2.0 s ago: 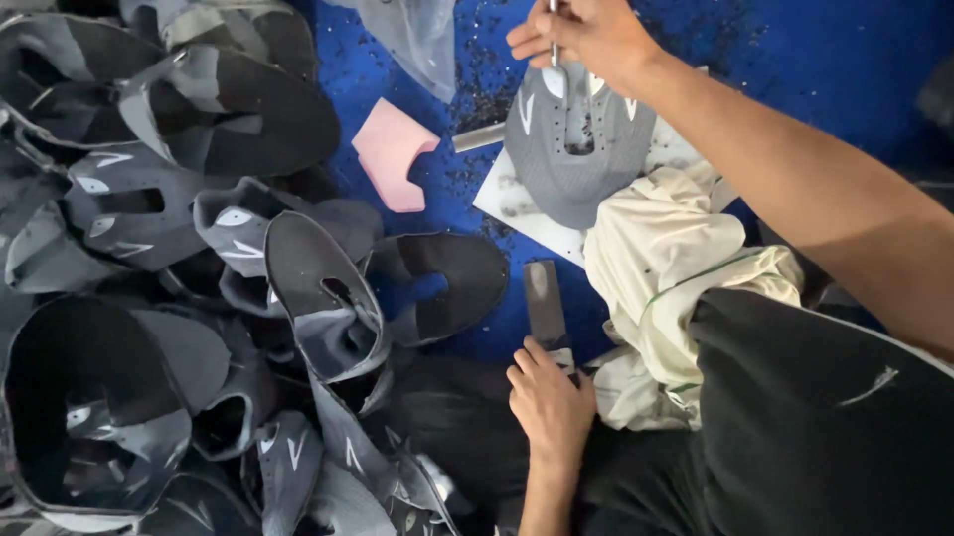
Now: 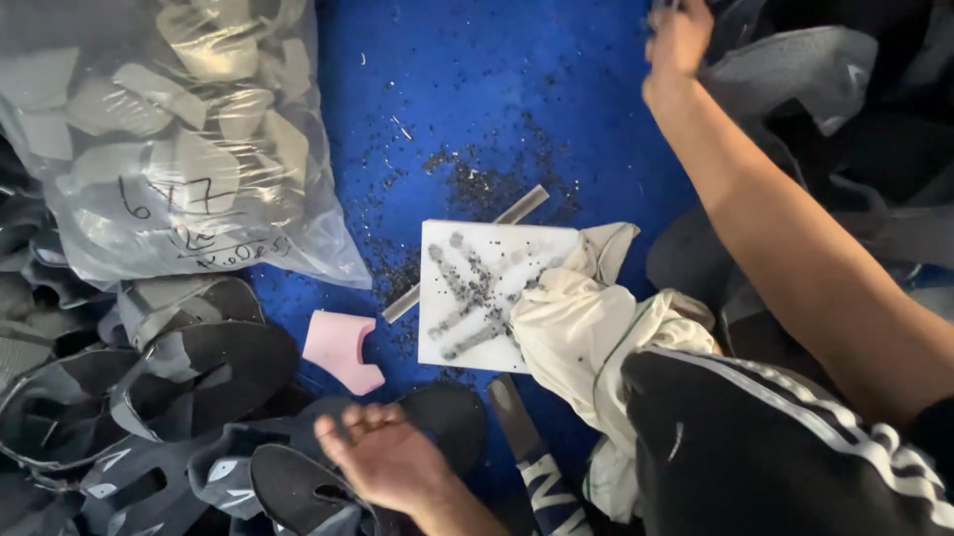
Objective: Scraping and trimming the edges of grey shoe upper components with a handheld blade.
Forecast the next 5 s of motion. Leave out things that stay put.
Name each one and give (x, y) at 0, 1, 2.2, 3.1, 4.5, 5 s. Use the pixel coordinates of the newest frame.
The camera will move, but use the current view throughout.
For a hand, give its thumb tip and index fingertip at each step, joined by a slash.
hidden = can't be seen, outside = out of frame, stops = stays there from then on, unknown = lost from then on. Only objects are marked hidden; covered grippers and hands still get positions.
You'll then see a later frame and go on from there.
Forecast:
flat metal bar with cloth-wrapped handle: (532, 459) (532, 459) (532, 459) (521, 427) outside (389, 444)
thin metal hole punch: hidden hidden hidden hidden (464, 287) (448, 240)
grey shoe upper: hidden (348, 226) (454, 274) (446, 277) stops
left hand: (322, 470)/(322, 449) (308, 249)/(295, 234) (440, 316)/(414, 313) (545, 433)/(491, 417) (502, 413)/(453, 411) (490, 450)/(458, 459)
right hand: (661, 24)/outside (401, 183)/(402, 154) (548, 211)/(518, 198) (666, 95)/(685, 48) (469, 288)/(443, 292) (445, 246)/(443, 253)

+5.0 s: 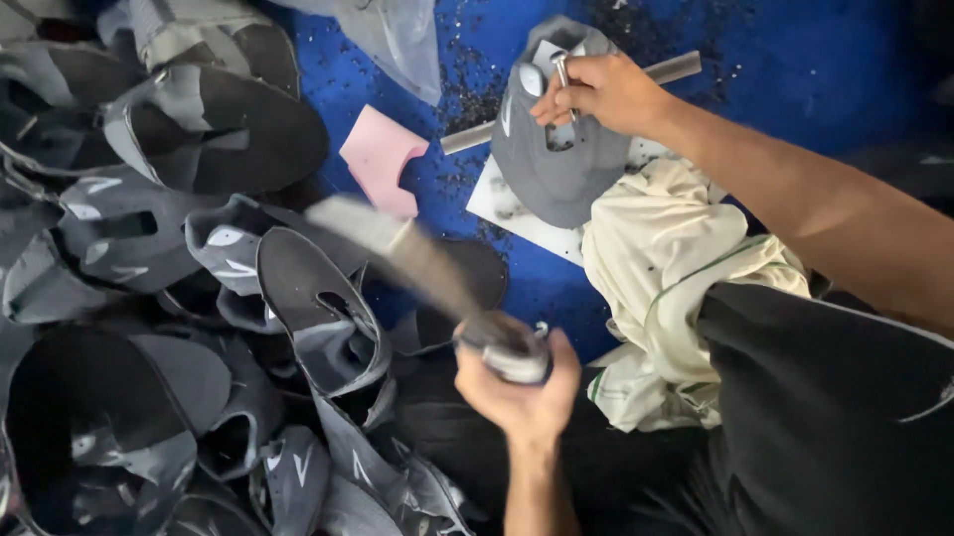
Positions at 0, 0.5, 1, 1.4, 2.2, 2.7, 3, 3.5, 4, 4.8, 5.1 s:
flat metal bar with cloth-wrapped handle: (440, 283) (523, 209) (553, 192) (485, 377) (525, 194) (401, 506) (502, 214) (495, 202) (508, 200) (295, 360) (513, 181)
thin metal hole punch: (565, 83) (574, 69) (567, 88) (563, 57) (576, 24) (521, 102) (521, 127) (525, 114) (523, 94) (524, 27) (520, 83)
left hand: (558, 329)/(518, 325) (579, 271)/(549, 261) (586, 254)/(549, 236) (564, 253)/(539, 260) (567, 249)/(533, 240) (545, 365)/(496, 368) (552, 262)/(523, 266) (517, 294)/(462, 310) (523, 296)/(463, 310) (506, 305)/(469, 318) (553, 229)/(515, 226)
right hand: (558, 89)/(552, 98) (561, 88)/(553, 96) (565, 95)/(543, 98) (557, 70)/(554, 72) (571, 21)/(563, 42) (521, 107)/(512, 115) (544, 146)/(517, 136) (535, 113)/(517, 122) (540, 105)/(530, 100) (517, 21)/(512, 32) (535, 87)/(523, 68)

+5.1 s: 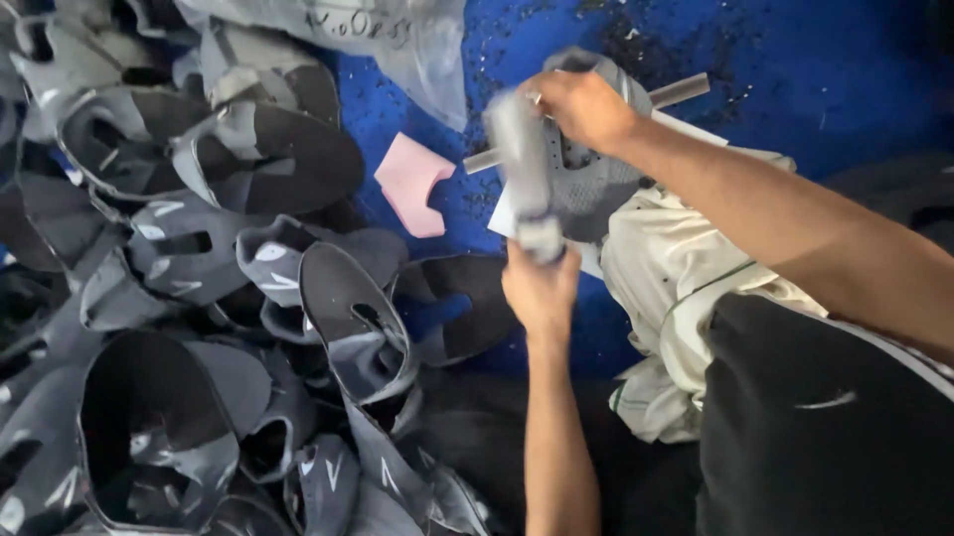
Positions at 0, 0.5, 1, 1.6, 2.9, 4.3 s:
flat metal bar with cloth-wrapped handle: (529, 186) (599, 340) (599, 340) (599, 340) (572, 340) (576, 194)
thin metal hole punch: (537, 101) (691, 46) hidden hidden (585, 109) (592, 132)
grey shoe upper: (587, 152) (589, 128) hidden hidden hidden hidden
grey shoe upper: hidden hidden hidden (546, 28) (580, 128) (580, 128)
left hand: (571, 234)/(535, 232) (519, 196)/(491, 192) (447, 222)/(479, 178) (489, 39)/(476, 15) (597, 377)/(542, 329) (611, 260)/(576, 238)
right hand: (551, 104)/(539, 87) (673, 69)/(665, 62) outside (575, 29)/outside (579, 119)/(576, 121) (601, 129)/(575, 128)

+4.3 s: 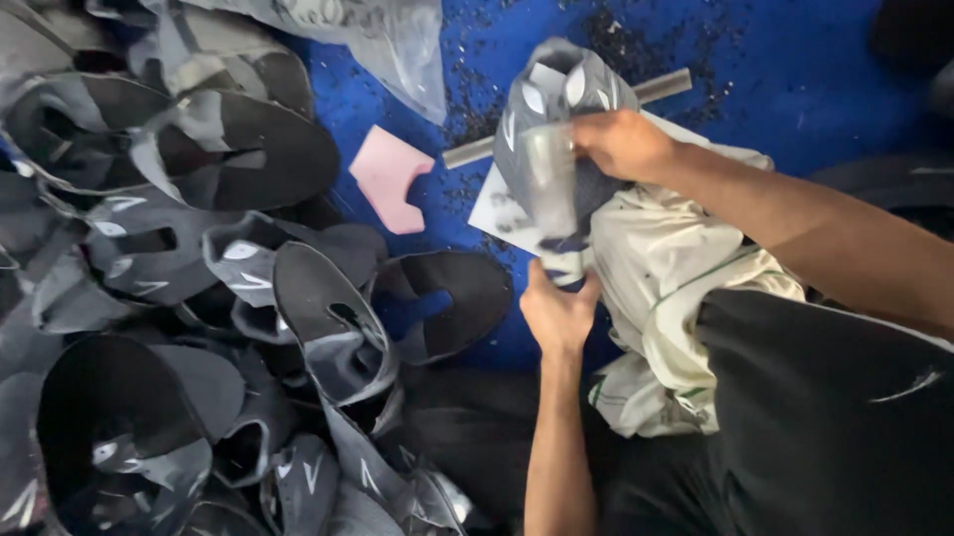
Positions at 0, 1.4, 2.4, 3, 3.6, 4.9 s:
flat metal bar with cloth-wrapped handle: (556, 211) (489, 234) (378, 394) (441, 270) (406, 275) (348, 459)
thin metal hole punch: (572, 141) (576, 35) (530, 126) (531, 98) (527, 87) (525, 52)
left hand: (589, 272)/(555, 249) (563, 278)/(533, 274) (537, 355)/(491, 359) (536, 305)/(500, 307) (531, 303)/(495, 313) (508, 331)/(475, 350)
right hand: (581, 139)/(556, 137) (564, 33)/(567, 39) (526, 131)/(521, 140) (525, 100)/(519, 110) (519, 88)/(513, 100) (518, 53)/(514, 60)

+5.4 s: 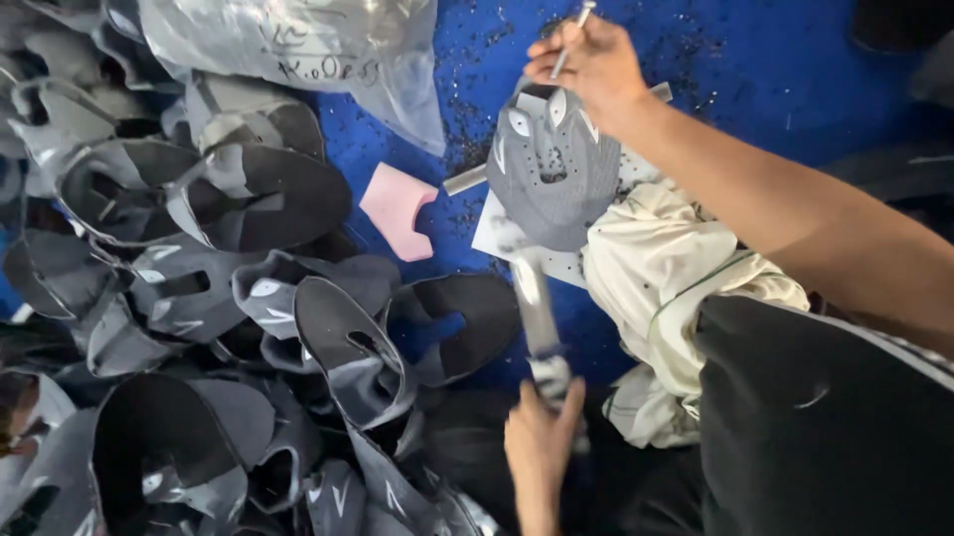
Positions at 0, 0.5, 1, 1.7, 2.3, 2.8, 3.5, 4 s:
flat metal bar with cloth-wrapped handle: (544, 350) (563, 375) stops
thin metal hole punch: (571, 40) (644, 60) (905, 7) hidden hidden hidden hidden hidden
grey shoe upper: (553, 164) (562, 107) hidden hidden hidden hidden hidden hidden
grey shoe upper: hidden hidden outside (521, 160) (556, 153) (518, 120) (553, 151) (554, 159)
left hand: (580, 388)/(542, 396) (530, 103)/(488, 89) (534, 293)/(530, 291) (476, 172)/(466, 164) (548, 238)/(560, 208) (502, 199)/(453, 174) (536, 240)/(552, 209) (587, 267)/(580, 235)
right hand: (561, 26)/(557, 42) (643, 75)/(626, 63) (860, 40)/outside (570, 145)/(557, 65) (632, 187)/(588, 148) (686, 120)/(658, 89) (624, 163)/(592, 151) (650, 228)/(601, 181)

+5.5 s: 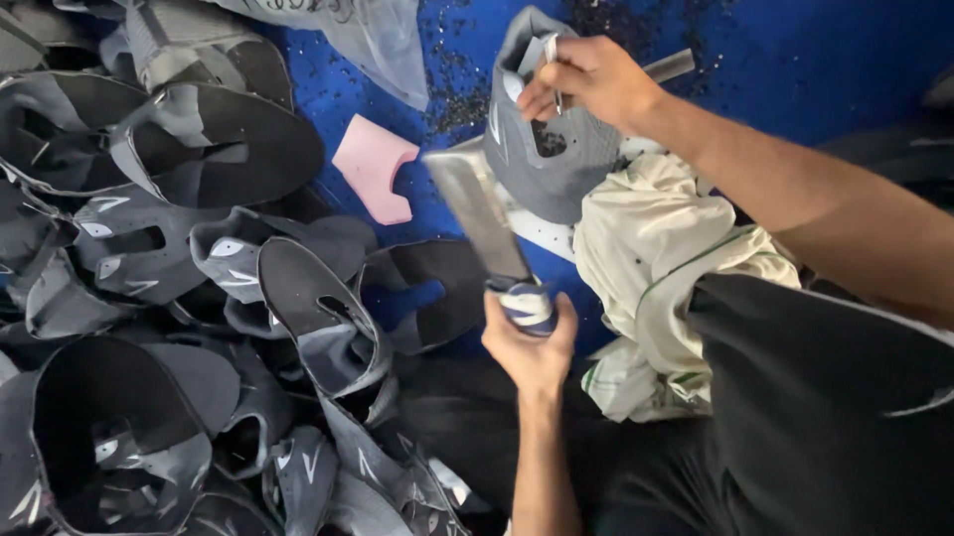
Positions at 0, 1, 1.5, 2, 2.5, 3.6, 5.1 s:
flat metal bar with cloth-wrapped handle: (496, 246) (467, 376) (416, 427) (314, 310) (484, 221) (396, 460) (454, 213)
thin metal hole punch: (555, 69) (550, 85) (542, 48) (541, 21) hidden (509, 94) (503, 40)
left hand: (565, 294)/(533, 293) (550, 250)/(505, 253) (532, 287)/(493, 293) (531, 268)/(482, 270) (546, 269)/(515, 269) (504, 321)/(474, 327) (529, 265)/(503, 264)
right hand: (544, 67)/(537, 86) (553, 93)/(537, 96) (535, 59)/(525, 65) outside/(533, 18) (531, 55)/(528, 58) (509, 101)/(507, 105) (492, 32)/(488, 47)

